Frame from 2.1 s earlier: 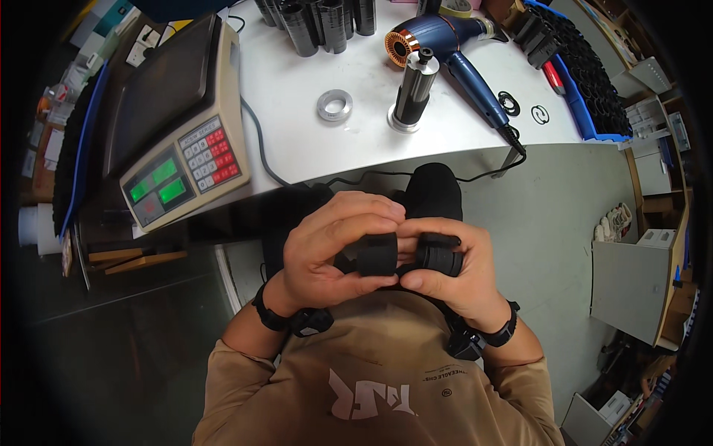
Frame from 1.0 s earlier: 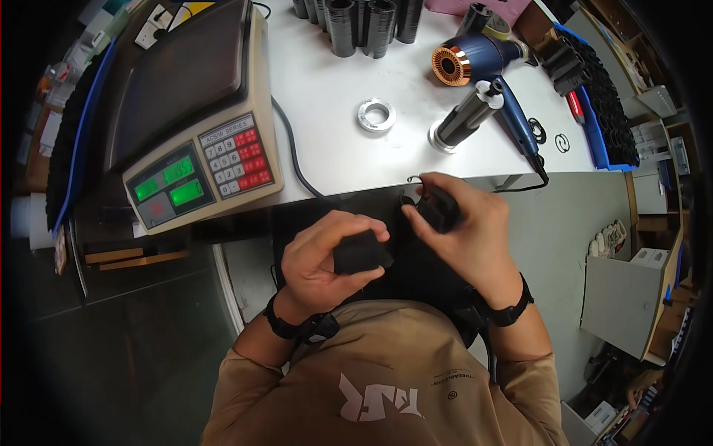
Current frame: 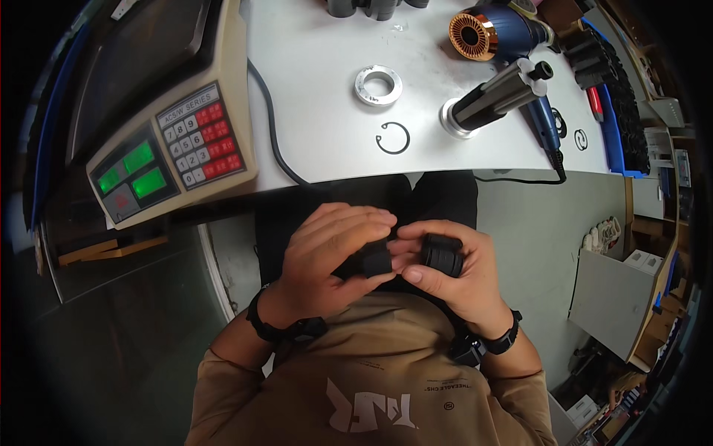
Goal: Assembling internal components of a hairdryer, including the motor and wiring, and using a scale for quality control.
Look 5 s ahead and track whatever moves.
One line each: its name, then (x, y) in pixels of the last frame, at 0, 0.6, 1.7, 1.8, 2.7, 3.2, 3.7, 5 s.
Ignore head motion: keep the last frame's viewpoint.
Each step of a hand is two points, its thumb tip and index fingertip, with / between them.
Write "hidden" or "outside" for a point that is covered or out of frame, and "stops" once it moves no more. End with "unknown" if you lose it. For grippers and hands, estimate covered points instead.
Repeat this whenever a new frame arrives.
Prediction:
bundle of curved black strips: (441, 255) (439, 280) (445, 297) (446, 295) (452, 289) (453, 294) (475, 280) (558, 77)
curved black piece: (371, 260) (402, 283) (413, 302) (415, 300) (419, 290) (421, 298) (445, 280) hidden
left hand: (389, 268)/(388, 226) (410, 285)/(425, 250) (410, 302)/(430, 272) (411, 300)/(433, 270) (421, 304)/(430, 260) (418, 307)/(432, 269) (441, 285)/(461, 248) (503, 121)/(489, 77)
right hand: (403, 272)/(400, 230) (401, 308)/(400, 253) (407, 332)/(395, 289) (408, 329)/(397, 286) (413, 316)/(405, 265) (414, 329)/(404, 278) (438, 306)/(434, 257) (559, 112)/(531, 61)

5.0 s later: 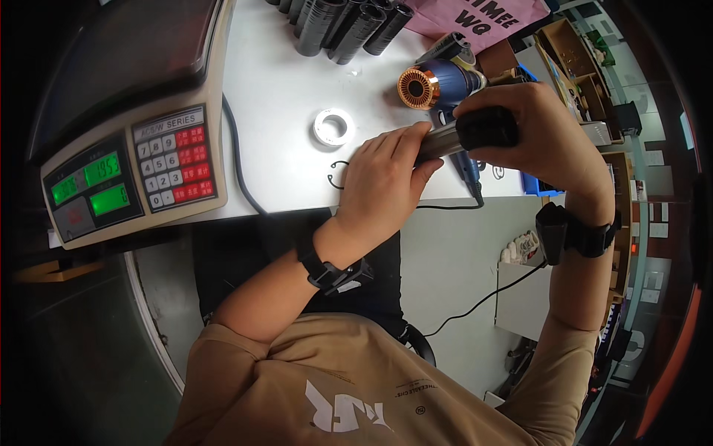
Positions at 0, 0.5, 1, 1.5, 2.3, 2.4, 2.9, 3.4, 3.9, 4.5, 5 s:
bundle of curved black strips: (488, 128) (486, 127) (476, 134) (468, 135) (469, 136) (469, 135) (458, 138) (459, 131) (455, 134) (452, 137) (446, 142)
left hand: (435, 161)/(428, 125) (437, 162)/(429, 125) (436, 164)/(429, 129) (435, 165)/(428, 127) (434, 163)/(425, 126) (435, 163)/(426, 126) (434, 164)/(424, 130) (451, 155)/(467, 133) (454, 151)/(477, 138) (430, 166)/(425, 125) (429, 167)/(425, 126)
right hand: (485, 155)/(468, 115) (485, 157)/(463, 116) (477, 165)/(453, 122) (464, 164)/(446, 121) (469, 166)/(439, 122) (473, 167)/(437, 122) (463, 171)/(432, 124) (457, 169)/(441, 125) (473, 158)/(463, 119) (473, 157)/(456, 120) (466, 161)/(451, 122)

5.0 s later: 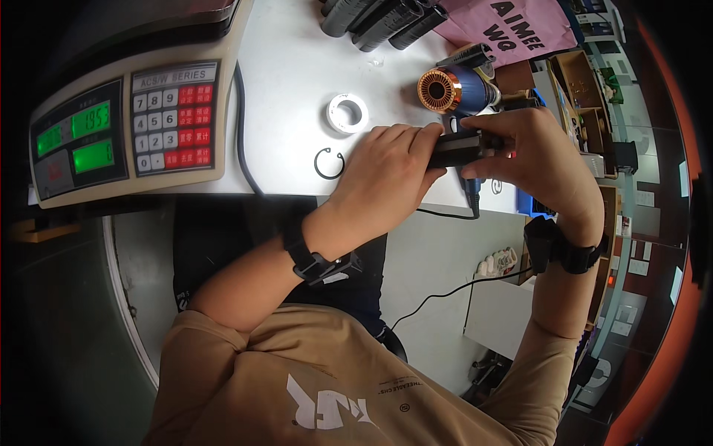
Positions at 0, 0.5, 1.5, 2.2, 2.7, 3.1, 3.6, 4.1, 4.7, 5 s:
metal cylinder core with black strips: (442, 153) (442, 153) (448, 154) (446, 156) (448, 155) (444, 153) (444, 150) (428, 144) (457, 131) hidden
left hand: (435, 171)/(439, 129) (433, 171)/(434, 129) (427, 179)/(432, 139) (428, 178)/(432, 137) (428, 179)/(433, 135) (421, 172)/(433, 126) (385, 153)/(406, 109) (407, 167)/(403, 138) (441, 182)/(415, 153) outside
right hand: (475, 171)/(467, 130) (481, 167)/(481, 115) (461, 165)/(480, 134) (457, 166)/(471, 138) (493, 178)/(501, 146) (491, 174)/(502, 146) (412, 236)/(421, 221) (382, 269)/(385, 266) (388, 257)/(390, 253) (383, 251)/(384, 248)

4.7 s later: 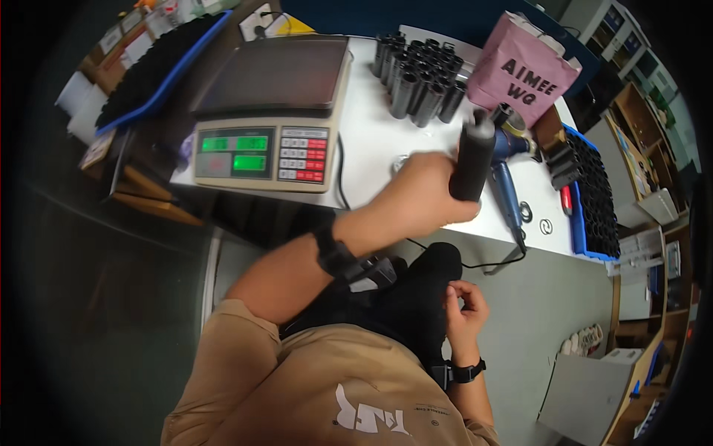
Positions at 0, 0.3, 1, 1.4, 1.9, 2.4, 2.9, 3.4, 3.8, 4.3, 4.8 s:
metal cylinder core with black strips: (471, 165) (303, 32) (273, 50) (274, 50) (274, 50) (274, 49) (315, 46) (457, 189) stops
black snap ring: (395, 197) (395, 197) (395, 197) (395, 197) (395, 197) (395, 197) (395, 197) (395, 197) (398, 199) (485, 213) (547, 225)
left hand: (466, 202)/(450, 188) (330, 77)/(313, 70) (270, 82)/(261, 66) (243, 64)/(241, 43) (257, 76)/(257, 51) (283, 81)/(272, 72) (330, 94)/(314, 77) (446, 211)/(439, 194) (418, 215)/(414, 192) (405, 235)/(409, 227) (453, 246)/(456, 241)
right hand: (447, 288)/(449, 284) (443, 281)/(444, 279) (437, 280)/(438, 278) (435, 277)/(436, 275) (434, 282)/(435, 278) (435, 283)/(436, 278) (434, 279)/(435, 274) (435, 279)/(436, 273) (437, 273)/(440, 267) (433, 263)/(436, 256) (538, 230)/(538, 231)

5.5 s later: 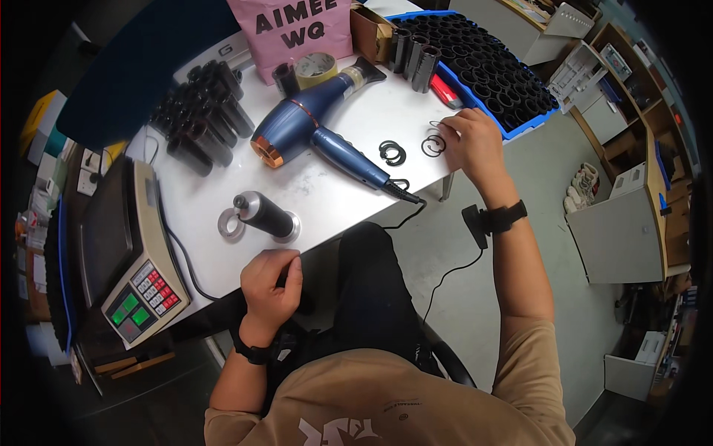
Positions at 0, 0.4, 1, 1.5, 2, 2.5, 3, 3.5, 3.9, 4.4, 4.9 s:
small stack of black snap rings: (391, 153) (391, 153) (392, 151) (412, 130) (412, 131) (427, 128) stops
right hand: (446, 129)/(446, 123) (448, 150)/(450, 137) (396, 166)/(395, 139) (417, 140)/(417, 121) (409, 138)/(403, 124) (421, 136)/(419, 117) (428, 134)/(434, 107) (398, 34)/(404, 32) (394, 18)/(395, 16) (386, 21)/(390, 20) (388, 16)/(394, 17)

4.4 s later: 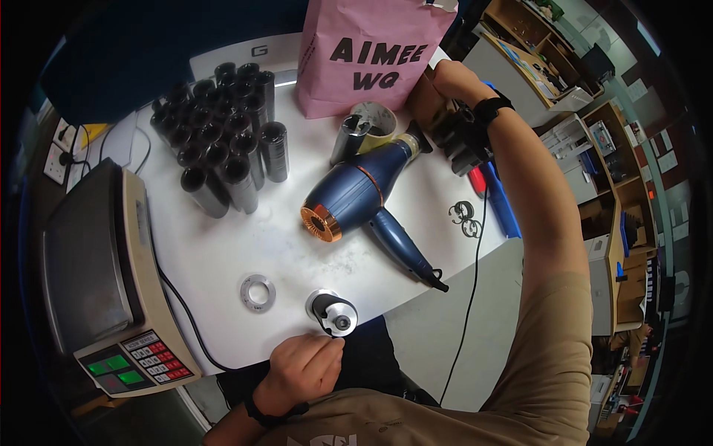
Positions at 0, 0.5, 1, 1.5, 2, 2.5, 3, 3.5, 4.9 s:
clear plastic shrink sleeve: hidden (451, 84) (487, 170) (372, 368) (356, 378) (364, 382) (381, 369) (371, 382) (349, 325)
left hand: (337, 351)/(339, 343) (338, 348)/(341, 341) (338, 350)/(339, 344) (337, 372)/(356, 356) (340, 381)/(339, 374) (350, 384)/(352, 382) (365, 390)/(368, 384) (354, 399)/(349, 395) (299, 372)/(316, 333)
right hand: (435, 81)/(437, 78) (440, 76)/(442, 77) (504, 184)/(492, 187) (395, 365)/(389, 364) (384, 376)/(382, 362) (381, 393)/(380, 388) (378, 380)/(385, 378) (389, 389)/(393, 381) (406, 293)/(370, 252)

